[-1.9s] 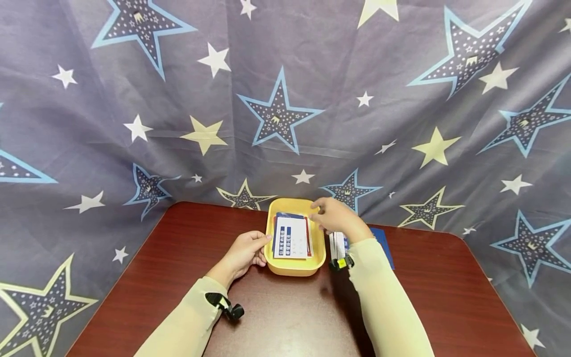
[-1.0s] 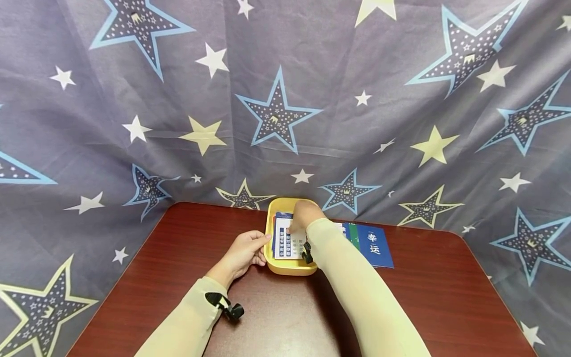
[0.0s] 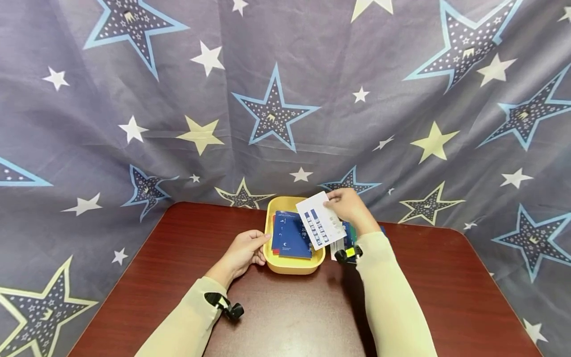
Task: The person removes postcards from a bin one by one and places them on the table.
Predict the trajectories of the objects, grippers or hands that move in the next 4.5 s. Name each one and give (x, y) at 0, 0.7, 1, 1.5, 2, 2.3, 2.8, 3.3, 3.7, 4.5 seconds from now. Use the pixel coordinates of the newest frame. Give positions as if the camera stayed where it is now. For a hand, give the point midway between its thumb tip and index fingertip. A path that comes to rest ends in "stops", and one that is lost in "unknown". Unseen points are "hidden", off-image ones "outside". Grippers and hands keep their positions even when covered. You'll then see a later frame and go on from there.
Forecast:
white postcard with blue text blocks: (320, 220) (367, 227) (381, 235) (383, 241) (372, 243) stops
blue postcard with small moon: (291, 236) (291, 236) (291, 236) (291, 236) (291, 236) (291, 236) (291, 236) (291, 236) (287, 236) (306, 218)
right hand: (317, 202) (365, 211) (380, 221) (382, 232) (378, 223) (353, 212) (310, 212) (289, 222) (285, 223) (306, 201)

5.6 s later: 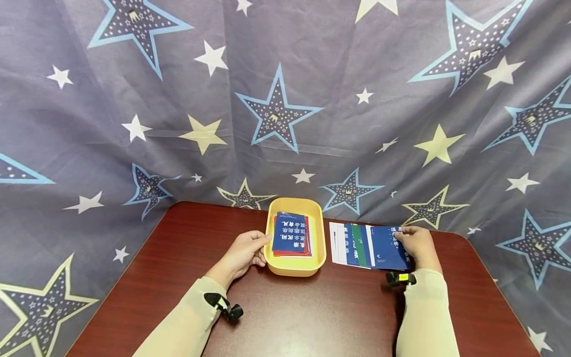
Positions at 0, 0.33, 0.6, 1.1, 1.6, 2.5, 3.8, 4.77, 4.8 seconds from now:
blue postcard with small moon: (389, 248) (388, 249) (382, 260) stops
blue postcard with large white characters: (290, 234) (290, 234) (290, 234) (290, 234) (290, 234) (289, 232) (368, 224) (388, 250) (388, 250)
right hand: (390, 232) (388, 237) (382, 228) (320, 213) (289, 218) (289, 225) (368, 215) (383, 233) (381, 231)

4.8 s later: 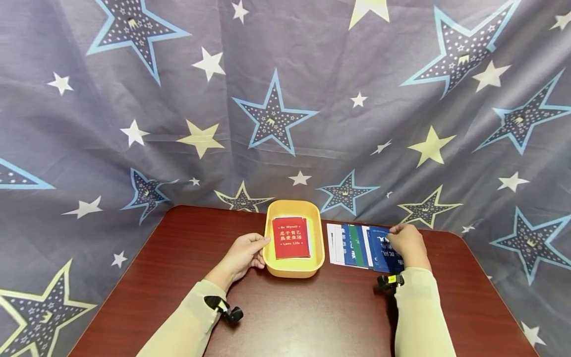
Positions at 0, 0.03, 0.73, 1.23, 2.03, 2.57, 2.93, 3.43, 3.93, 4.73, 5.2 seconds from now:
red Be Myself Love Life postcard: (291, 238) (291, 238) (291, 238) (291, 238) (292, 231) (324, 214) (357, 221) (393, 238) (394, 249) (398, 253) (398, 253)
right hand: (380, 234) (378, 232) (302, 214) (284, 223) (293, 214) (324, 201) (355, 207) (392, 222) (394, 239) (341, 212) (295, 209)

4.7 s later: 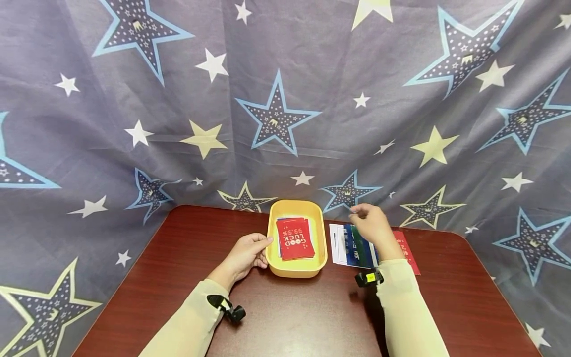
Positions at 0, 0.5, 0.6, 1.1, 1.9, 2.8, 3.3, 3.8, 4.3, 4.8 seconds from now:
red GOOD LUCK postcard: (295, 239) (295, 239) (295, 239) (294, 239) (306, 221) (395, 243) (397, 251) stops
right hand: (343, 212) (297, 209) (291, 211) (287, 228) (303, 204) (399, 229) (402, 244) (377, 221) (315, 215) (288, 229)

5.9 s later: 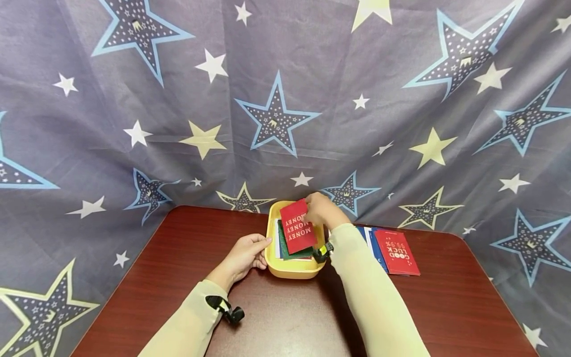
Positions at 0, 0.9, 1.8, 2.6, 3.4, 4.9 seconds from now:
red MONEY postcard: (298, 227) (379, 228) (399, 252) stops
green postcard with white text: (286, 249) (286, 249) (286, 249) (286, 249) (293, 240) (392, 228)
right hand: (297, 212) (377, 216) (403, 245) (336, 217) (285, 227) (389, 211)

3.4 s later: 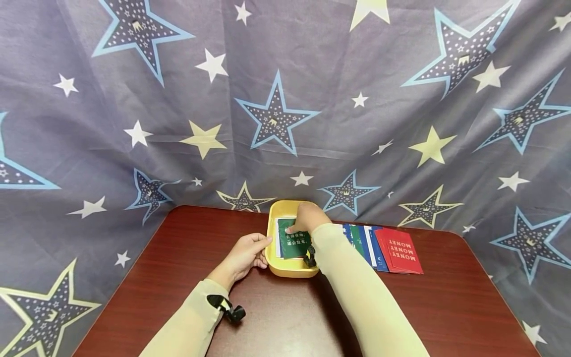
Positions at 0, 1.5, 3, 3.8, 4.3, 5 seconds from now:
green postcard with white text: (294, 239) (392, 227) hidden (411, 253) stops
right hand: (285, 226) (389, 210) (364, 218) (295, 217) (285, 228) (291, 216)

